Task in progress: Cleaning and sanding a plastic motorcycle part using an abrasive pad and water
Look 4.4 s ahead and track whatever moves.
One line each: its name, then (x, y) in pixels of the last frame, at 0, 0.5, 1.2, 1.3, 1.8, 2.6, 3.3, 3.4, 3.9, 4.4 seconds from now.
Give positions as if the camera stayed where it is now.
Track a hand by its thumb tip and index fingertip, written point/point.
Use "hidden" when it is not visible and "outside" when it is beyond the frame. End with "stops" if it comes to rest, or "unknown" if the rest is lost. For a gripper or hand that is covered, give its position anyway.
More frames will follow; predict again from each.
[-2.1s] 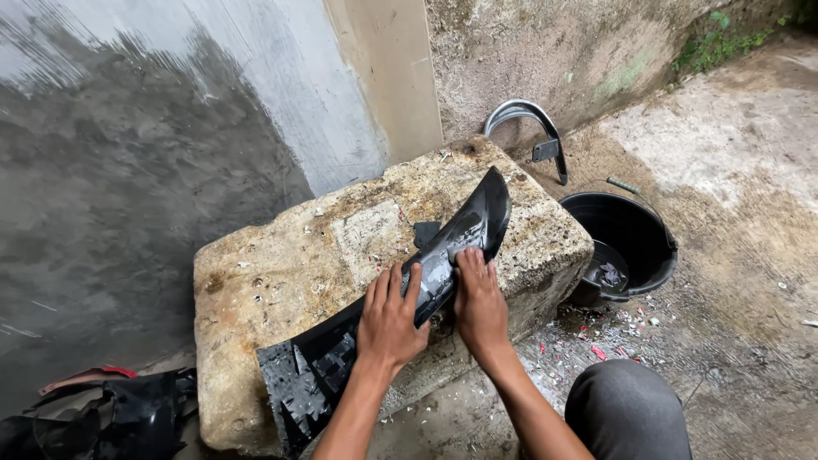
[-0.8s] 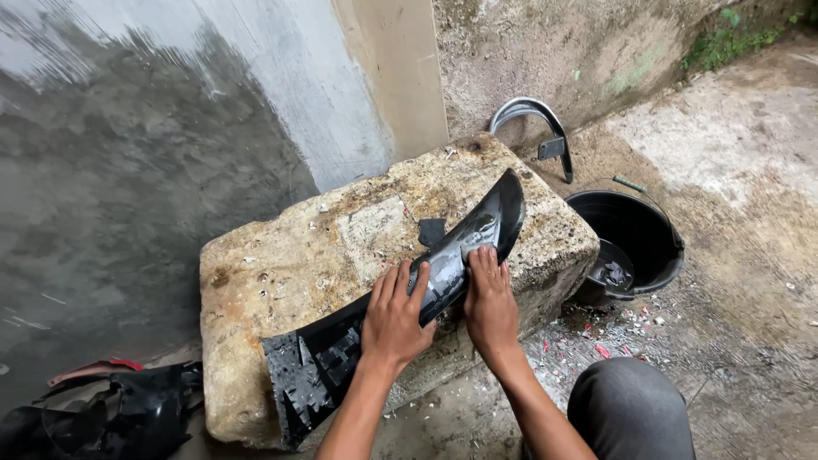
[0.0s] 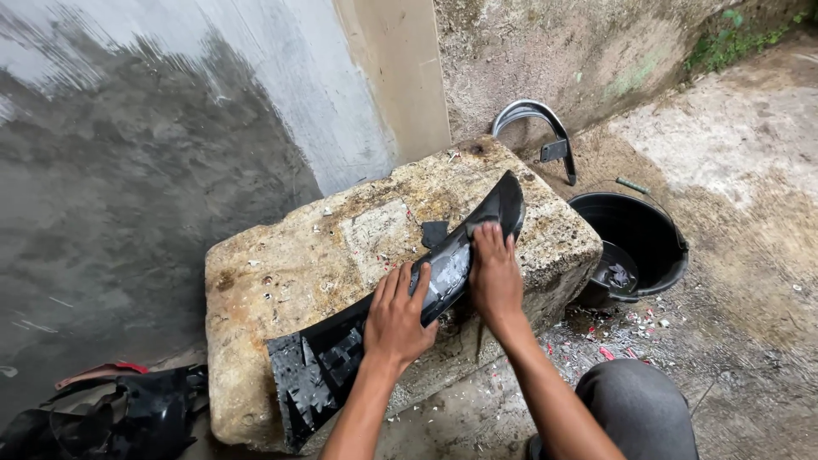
small gray abrasive pad: (479, 229) (477, 242) (474, 248) (482, 224) (479, 227) (476, 235) (471, 253) (469, 258) (472, 250) (479, 235)
right hand: (476, 246)/(475, 227) (474, 263)/(471, 241) (470, 271)/(468, 245) (479, 242)/(479, 220) (475, 242)/(476, 223) (474, 251)/(473, 230) (468, 276)/(466, 252) (468, 278)/(465, 257) (473, 271)/(470, 248) (479, 252)/(478, 231)

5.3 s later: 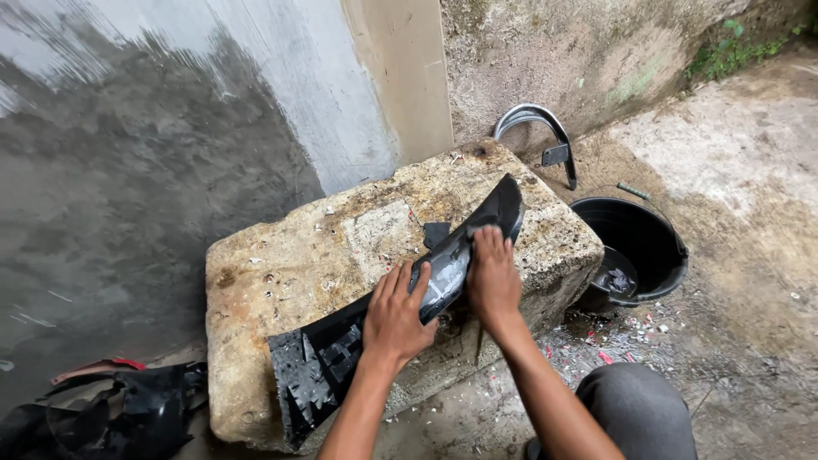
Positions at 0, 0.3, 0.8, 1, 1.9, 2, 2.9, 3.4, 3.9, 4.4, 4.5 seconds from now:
small gray abrasive pad: (479, 233) (476, 251) (479, 242) (485, 222) (486, 223) (484, 235) (483, 237) (480, 253) (479, 256) (478, 252) (482, 221)
right hand: (478, 249)/(477, 230) (471, 273)/(471, 251) (477, 259)/(476, 239) (480, 234)/(481, 219) (482, 235)/(482, 218) (482, 254)/(478, 232) (484, 260)/(479, 234) (481, 280)/(475, 253) (474, 278)/(473, 256) (472, 271)/(470, 249) (478, 238)/(476, 219)

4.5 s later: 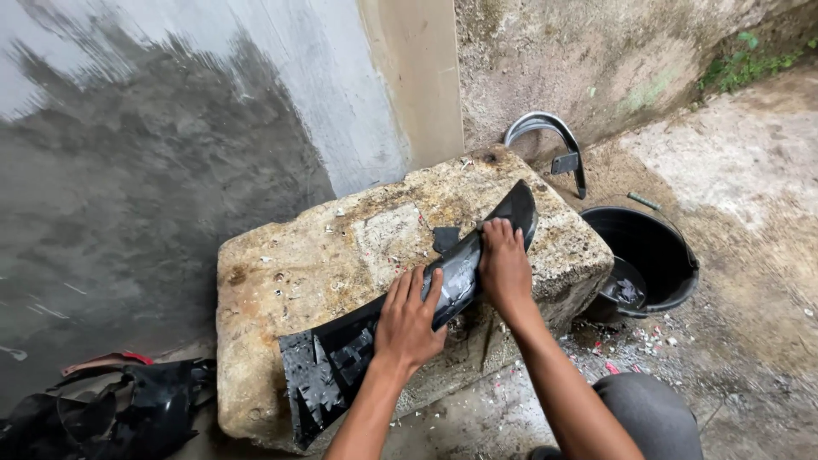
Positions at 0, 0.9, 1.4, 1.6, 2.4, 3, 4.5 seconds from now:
small gray abrasive pad: (489, 227) (487, 229) (486, 224) (480, 254) (488, 233) (481, 271) (492, 239)
right hand: (485, 244)/(484, 226) (486, 244)/(483, 224) (484, 235)/(485, 220) (477, 275)/(473, 252) (485, 246)/(484, 231) (475, 295)/(474, 272) (492, 254)/(490, 237)

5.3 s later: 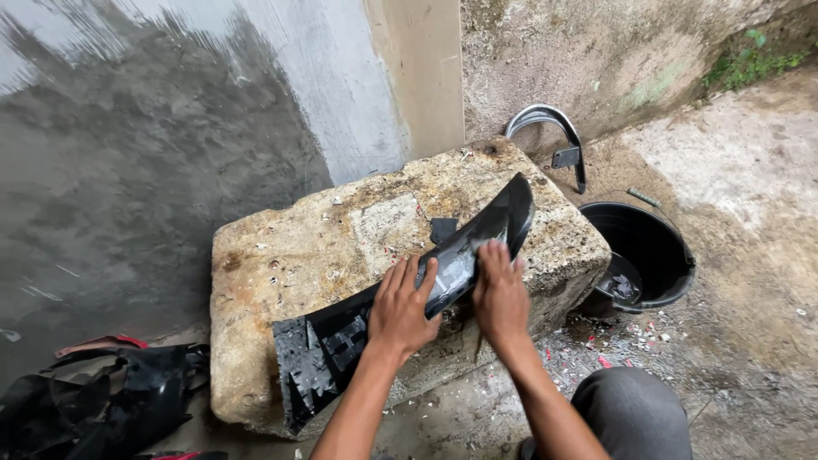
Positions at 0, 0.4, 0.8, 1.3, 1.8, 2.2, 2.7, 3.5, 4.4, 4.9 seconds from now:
small gray abrasive pad: (487, 247) (486, 261) (484, 269) (487, 258) (489, 240) (482, 258) (487, 245) (474, 254) (502, 211) (483, 246)
right hand: (483, 266)/(481, 244) (478, 280)/(476, 259) (478, 290)/(477, 269) (483, 276)/(480, 257) (488, 259)/(486, 240) (478, 276)/(476, 256) (481, 260)/(482, 241) (469, 273)/(468, 250) (511, 221)/(500, 207) (501, 259)/(479, 253)

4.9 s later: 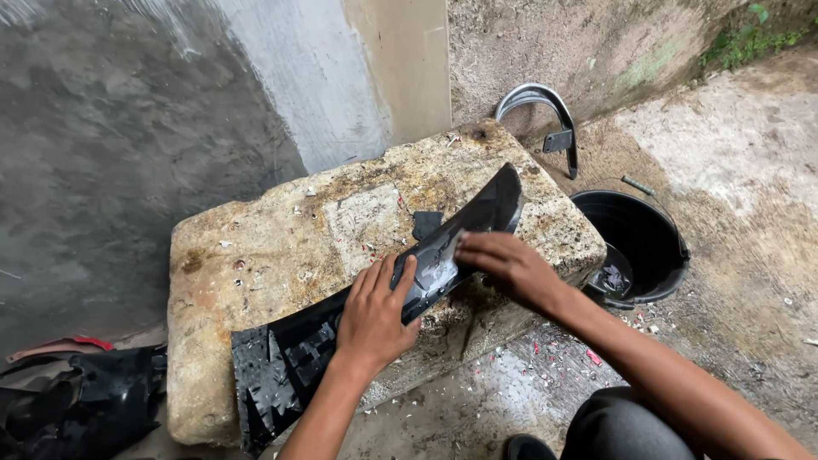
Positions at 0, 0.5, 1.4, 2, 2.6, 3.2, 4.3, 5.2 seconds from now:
small gray abrasive pad: (461, 245) (457, 254) (459, 248) (474, 222) (453, 262) (464, 236) (458, 252) (458, 260)
right hand: (480, 259)/(457, 253) (473, 264)/(451, 262) (473, 262)/(456, 257) (491, 235)/(474, 228) (464, 271)/(447, 268) (490, 249)/(471, 245) (478, 263)/(451, 258) (474, 273)/(450, 269)

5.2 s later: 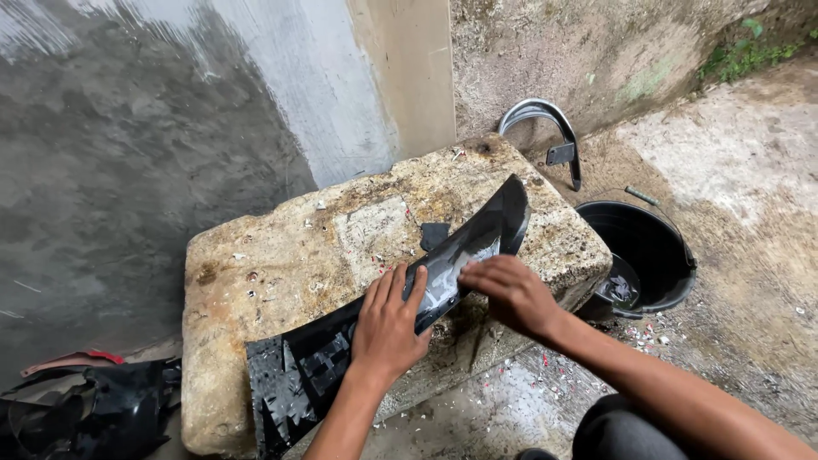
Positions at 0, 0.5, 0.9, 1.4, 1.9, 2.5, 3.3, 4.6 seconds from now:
small gray abrasive pad: (465, 271) (461, 276) (465, 272) (468, 269) (478, 249) (481, 242) (483, 232) (460, 248)
right hand: (482, 283)/(458, 279) (475, 291)/(459, 286) (483, 286)/(460, 283) (483, 279)/(463, 277) (500, 260)/(482, 256) (497, 262)/(479, 250) (498, 253)/(480, 239) (484, 261)/(462, 257)

